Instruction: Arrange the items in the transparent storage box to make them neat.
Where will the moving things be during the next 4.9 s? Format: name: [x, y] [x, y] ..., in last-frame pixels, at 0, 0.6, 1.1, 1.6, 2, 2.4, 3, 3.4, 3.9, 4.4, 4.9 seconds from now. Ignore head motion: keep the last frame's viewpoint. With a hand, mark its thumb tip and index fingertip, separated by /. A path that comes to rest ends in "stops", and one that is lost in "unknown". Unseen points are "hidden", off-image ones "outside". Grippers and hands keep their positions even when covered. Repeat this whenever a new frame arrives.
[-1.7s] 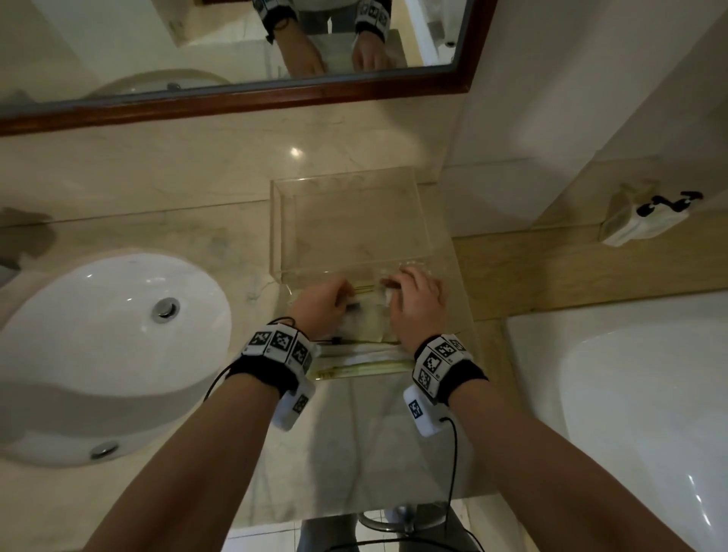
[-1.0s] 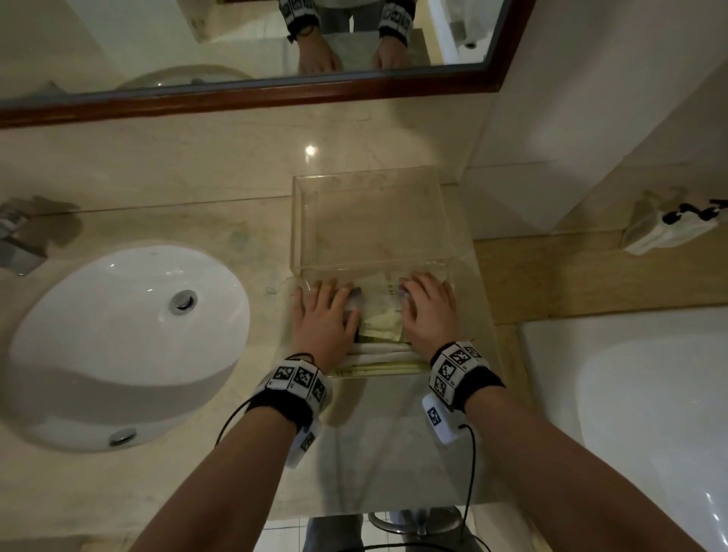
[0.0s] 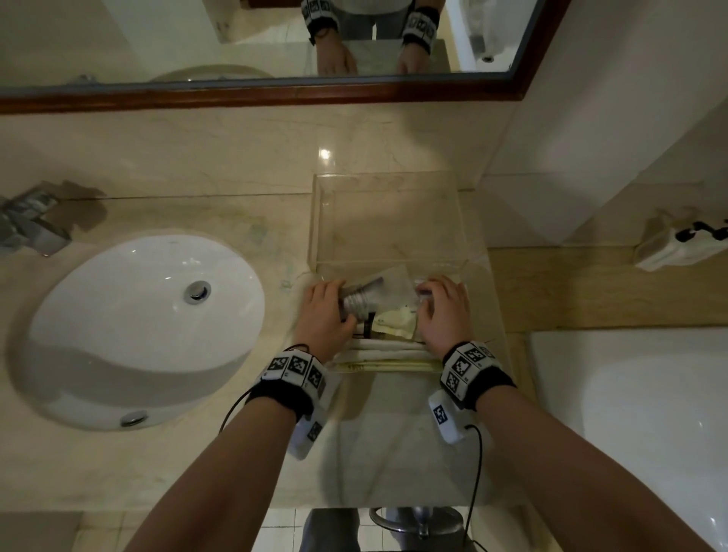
clear sachet with dark item: [371, 295] [356, 310] [364, 309] [386, 297] [386, 294] [376, 289] [368, 289] [368, 289] [368, 289] [374, 285] [374, 284]
white and pink cotton swab packet: hidden hidden hidden hidden hidden hidden [446, 291] [433, 298] stops
left hand: [351, 312]/[341, 279] [351, 306]/[349, 313] [347, 311]/[338, 303] [374, 306]/[376, 277] [376, 313]/[386, 283] [351, 300]/[358, 284] [377, 333]/[374, 334] [389, 329]/[391, 318] [407, 336]/[406, 336] [394, 324]/[396, 319] [397, 330]/[406, 310]
right hand: [427, 298]/[419, 290] [421, 299]/[416, 289] [423, 300]/[417, 290] [423, 299]/[417, 290] [395, 304]/[405, 286] [396, 297]/[393, 287] [400, 304]/[410, 276] [441, 308]/[433, 293] [442, 302]/[432, 284] [426, 309]/[430, 290] [429, 303]/[436, 293]

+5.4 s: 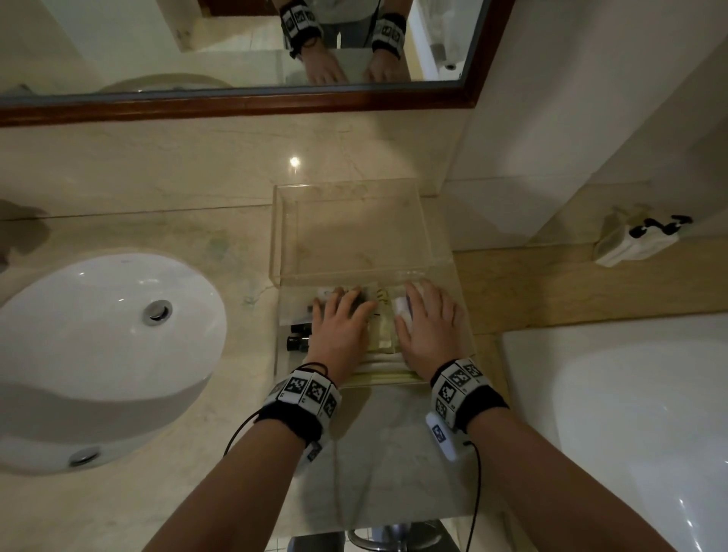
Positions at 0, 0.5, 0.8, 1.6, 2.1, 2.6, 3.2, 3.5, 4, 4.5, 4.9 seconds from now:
left hand: [364, 323]/[372, 298] [349, 328]/[350, 293] [357, 327]/[354, 296] [355, 324]/[338, 287] [354, 322]/[339, 285] [357, 333]/[341, 296] [353, 331]/[335, 293] [325, 327]/[319, 300] [297, 348]/[294, 343] [300, 366]/[292, 349] [301, 356]/[293, 335]
right hand: [399, 317]/[408, 286] [394, 316]/[411, 286] [390, 311]/[403, 281] [360, 321]/[373, 282] [359, 319]/[369, 281] [355, 338]/[358, 298] [360, 328]/[362, 292] [402, 322]/[407, 290] [358, 328]/[358, 322] [336, 338]/[345, 336] [341, 332]/[348, 325]

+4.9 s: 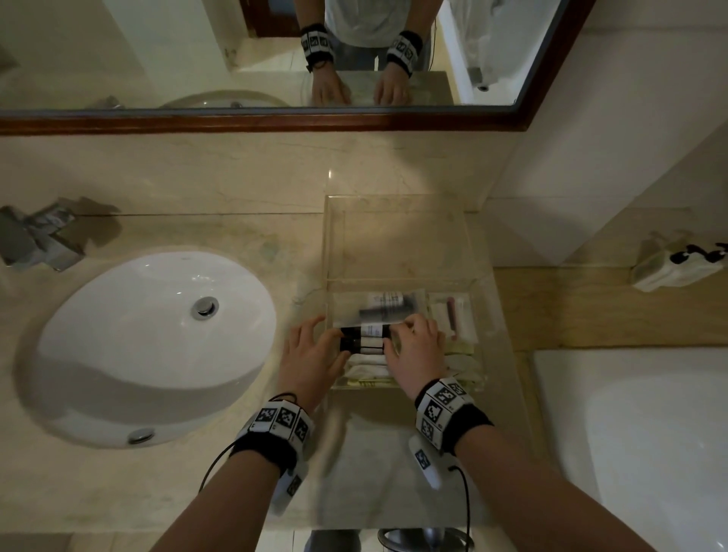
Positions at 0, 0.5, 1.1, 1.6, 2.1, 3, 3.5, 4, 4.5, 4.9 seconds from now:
clear plastic drawer tray: [403, 337] [403, 337] [400, 336] [399, 334] [398, 319] [400, 312] [401, 311] [398, 309] [395, 295] [395, 279]
white and pink cotton swab packet: [446, 315] [446, 315] [446, 315] [446, 315] [446, 315] [450, 293] [456, 289] [459, 271] stops
left hand: [346, 356]/[339, 336] [347, 354]/[341, 334] [332, 331]/[327, 326] [328, 324]/[325, 324] [328, 304]/[326, 303] [389, 320]/[389, 300] [389, 301]/[396, 290] [332, 303]/[319, 297] [340, 295]/[327, 282] [330, 289]/[308, 287]
right hand: [386, 336]/[391, 330] [427, 320]/[427, 314] [471, 325]/[467, 328] [472, 323]/[470, 325] [472, 309]/[469, 307] [424, 320]/[440, 308] [434, 305]/[445, 293] [448, 312]/[461, 296] [446, 297]/[453, 287] [452, 287]/[475, 285]

